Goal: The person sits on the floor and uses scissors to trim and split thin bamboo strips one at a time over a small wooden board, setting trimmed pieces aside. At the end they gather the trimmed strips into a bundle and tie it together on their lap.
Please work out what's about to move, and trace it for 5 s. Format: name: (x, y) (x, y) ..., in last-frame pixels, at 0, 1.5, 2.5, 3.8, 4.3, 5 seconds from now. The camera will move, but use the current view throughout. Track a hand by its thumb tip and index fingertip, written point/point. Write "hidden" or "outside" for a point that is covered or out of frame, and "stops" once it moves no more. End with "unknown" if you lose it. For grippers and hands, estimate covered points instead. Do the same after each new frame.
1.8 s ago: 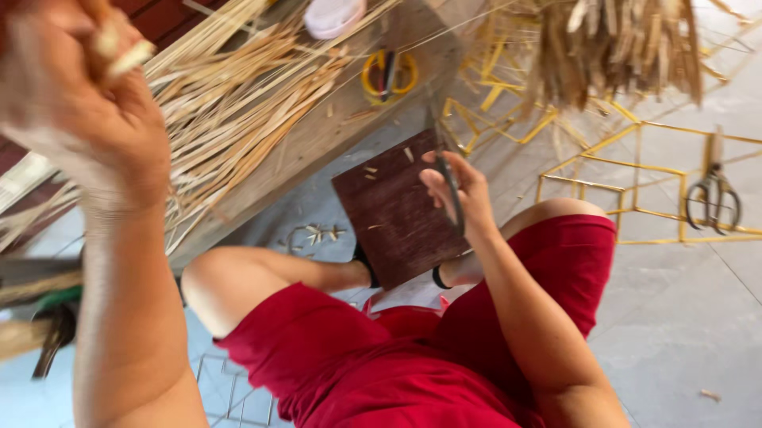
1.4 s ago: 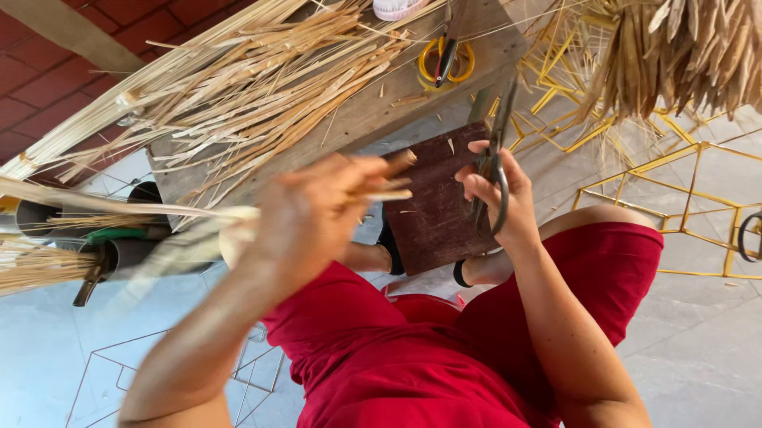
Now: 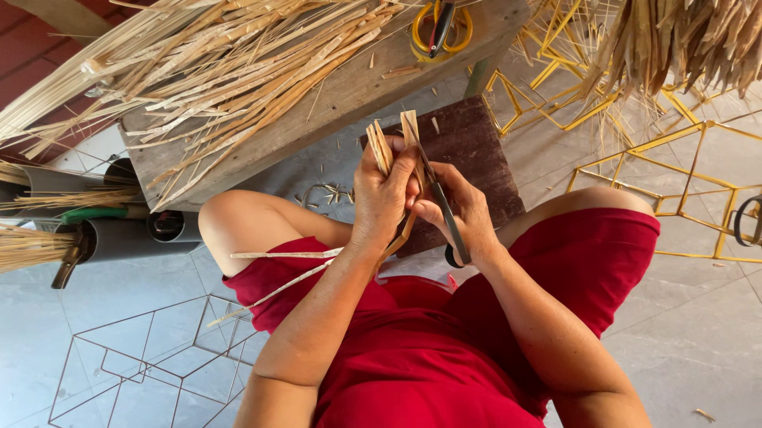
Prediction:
large dark metal scissors: (436, 190) (451, 170) (430, 187) (466, 176) (452, 166) (448, 161)
bunch of thin bamboo strips: (391, 196) (400, 195) (390, 194) (291, 110) (283, 92) (274, 86)
left hand: (412, 148)/(409, 154) (422, 158)/(425, 158) (407, 152)/(404, 155) (312, 76)/(300, 71) (311, 70)/(304, 60) (312, 56)/(302, 52)
right hand: (416, 206)/(422, 168) (439, 200)/(434, 183) (412, 204)/(415, 180) (448, 186)/(447, 181) (433, 173)/(433, 169) (429, 166)/(429, 164)

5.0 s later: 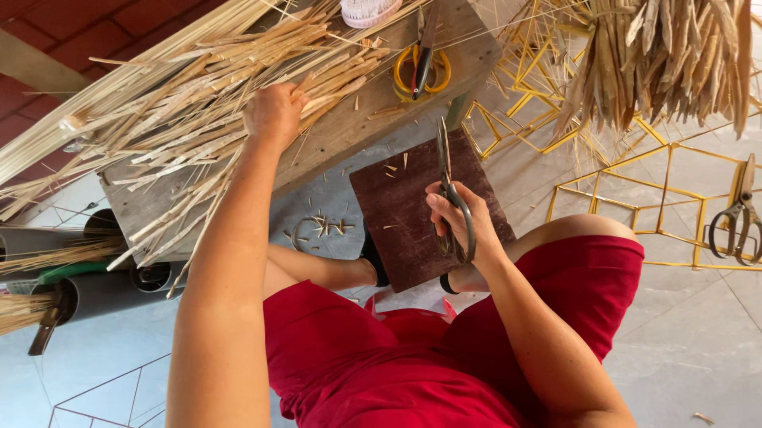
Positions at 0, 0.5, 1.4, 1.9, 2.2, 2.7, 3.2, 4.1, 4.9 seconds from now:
large dark metal scissors: (448, 188) (494, 169) (473, 178) (434, 209) (434, 211) (452, 194) (442, 205) (438, 213) (448, 199)
bunch of thin bamboo strips: (272, 125) (375, 214) (403, 214) (390, 217) (391, 217) (393, 224) (384, 215) (390, 219) (284, 109)
left hand: (307, 95)/(298, 92) (413, 196)/(414, 180) (428, 193)/(427, 196) (413, 184)/(413, 186) (418, 185)/(416, 190) (408, 187)/(429, 189) (403, 182)/(405, 179) (415, 183)/(414, 186) (364, 90)/(336, 84)
right hand: (430, 194)/(429, 192) (460, 185)/(472, 159) (445, 198)/(453, 167) (412, 231)/(429, 187) (414, 228)/(422, 197) (430, 222)/(427, 196) (422, 219)/(420, 195) (420, 227)/(415, 207) (435, 207)/(426, 197)

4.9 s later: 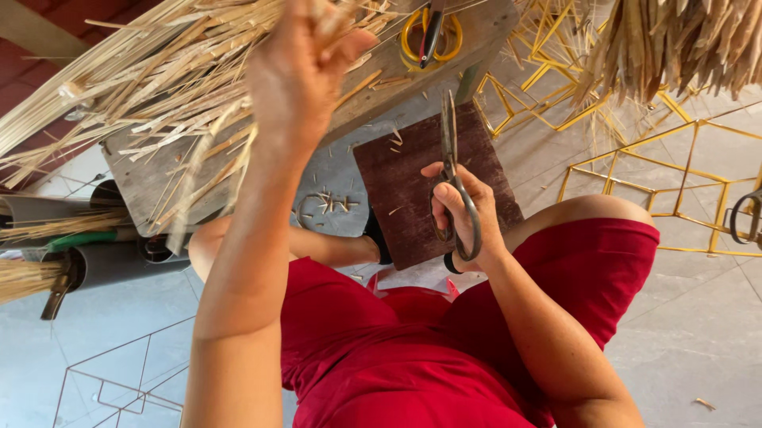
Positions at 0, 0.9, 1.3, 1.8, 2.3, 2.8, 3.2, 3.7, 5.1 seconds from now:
large dark metal scissors: (451, 176) (462, 167) (456, 188) (448, 190) (447, 184) (474, 167) (464, 169) (454, 178) (482, 170)
bunch of thin bamboo strips: (280, 71) (342, 120) (377, 176) (403, 182) (403, 183) (405, 190) (401, 204) (396, 197) (334, 166)
left hand: (366, 53)/(336, 46) (394, 86)/(383, 92) (428, 146)/(416, 141) (430, 154)/(424, 164) (432, 155)/(429, 164) (432, 160)/(438, 157) (418, 162)/(425, 154) (416, 156)/(415, 150) (296, 112)/(320, 126)
right hand: (437, 184)/(428, 173) (441, 178)/(438, 165) (423, 203)/(439, 155) (418, 205)/(436, 155) (423, 205)/(427, 183) (438, 191)/(439, 162) (438, 199)/(434, 177) (433, 194)/(432, 171) (465, 176)/(455, 164)

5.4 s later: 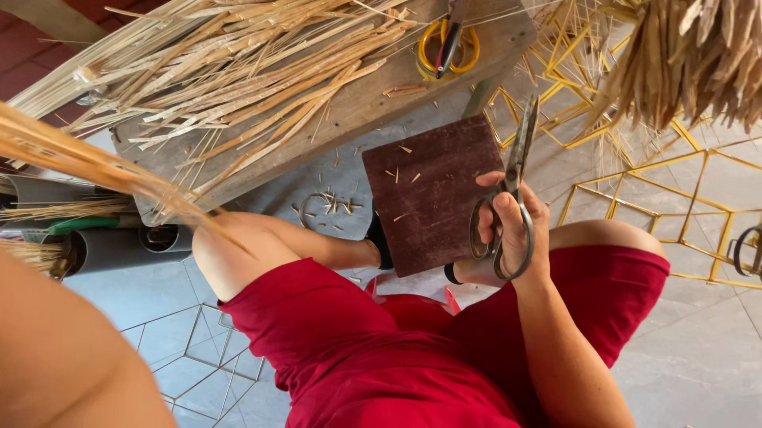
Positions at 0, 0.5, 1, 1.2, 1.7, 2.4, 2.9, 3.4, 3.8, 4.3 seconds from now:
large dark metal scissors: (512, 188) (517, 203) (521, 216) (518, 205) (494, 198) (498, 161) (493, 166) (492, 161) (499, 157) (522, 158)
small bunch of thin bamboo strips: hidden hidden hidden hidden (277, 115) (442, 112) (471, 181) (468, 184) (471, 187) (319, 157)
right hand: (498, 194)/(483, 182) (499, 208)/(491, 199) (502, 222)/(496, 208) (496, 222)/(502, 195) (476, 212)/(486, 182) (468, 186)/(505, 131) (461, 192)/(501, 140) (466, 189)/(493, 137) (477, 182)/(501, 141) (508, 171)/(514, 144)

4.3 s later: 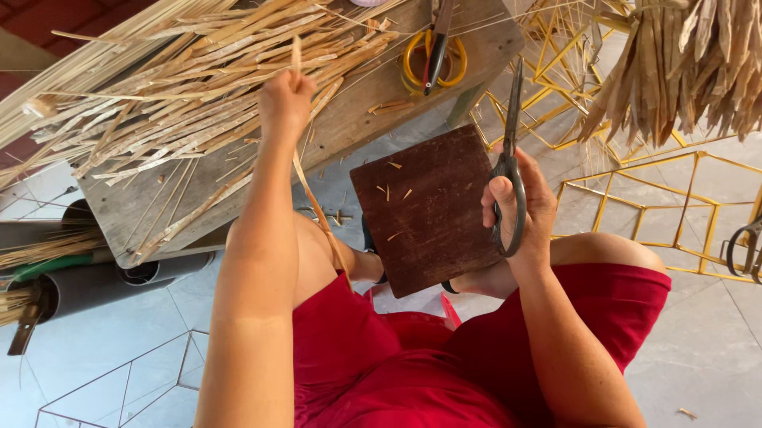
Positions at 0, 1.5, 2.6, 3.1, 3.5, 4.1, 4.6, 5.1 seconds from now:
large dark metal scissors: (508, 164) (475, 167) (462, 181) (471, 170) (487, 157) (478, 171) (472, 176) (483, 171)
small bunch of thin bamboo strips: (299, 166) (371, 140) (426, 196) (431, 199) (436, 197) (430, 202) stops
left hand: (308, 71)/(302, 82) (402, 113)/(401, 110) (443, 133)/(443, 133) (452, 137)/(451, 138) (460, 141)/(470, 148) (456, 136)/(457, 134) (456, 135)/(457, 139) (460, 138)/(461, 141)
right hand: (495, 179)/(499, 149) (453, 189)/(473, 145) (434, 204)/(465, 155) (447, 195)/(471, 152) (461, 182)/(475, 148) (467, 190)/(467, 152) (458, 196)/(462, 155) (465, 188)/(471, 157)

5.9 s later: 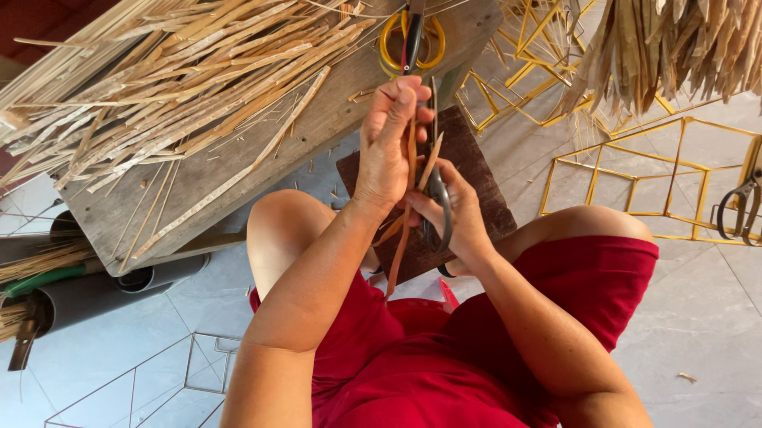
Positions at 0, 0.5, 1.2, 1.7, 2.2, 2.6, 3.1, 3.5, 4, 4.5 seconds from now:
large dark metal scissors: (433, 176) (458, 166) (463, 156) (455, 155) (455, 156) (453, 158) (460, 157) (475, 145) (474, 153) (461, 159)
small bunch of thin bamboo strips: (411, 190) (423, 195) (311, 162) (332, 145) (401, 183) (408, 182) stops
long pale bamboo strip: (248, 170) (248, 170) (248, 170) (326, 157) (425, 179) (443, 178) (444, 182) stops
left hand: (405, 94)/(415, 91) (452, 146)/(439, 147) (315, 87)/(304, 87) (359, 87)/(350, 73) (439, 119)/(434, 125) (442, 125)/(436, 136) (445, 130)/(439, 137) (444, 128)/(459, 134) (441, 124)/(441, 124) (444, 126)/(439, 127)
right hand: (409, 192)/(414, 164) (426, 179)/(434, 158) (436, 171)/(446, 146) (433, 172)/(444, 140) (429, 184)/(458, 135) (430, 185)/(461, 137) (440, 178)/(457, 141) (451, 171)/(458, 143) (453, 172)/(461, 135) (442, 181)/(453, 140)

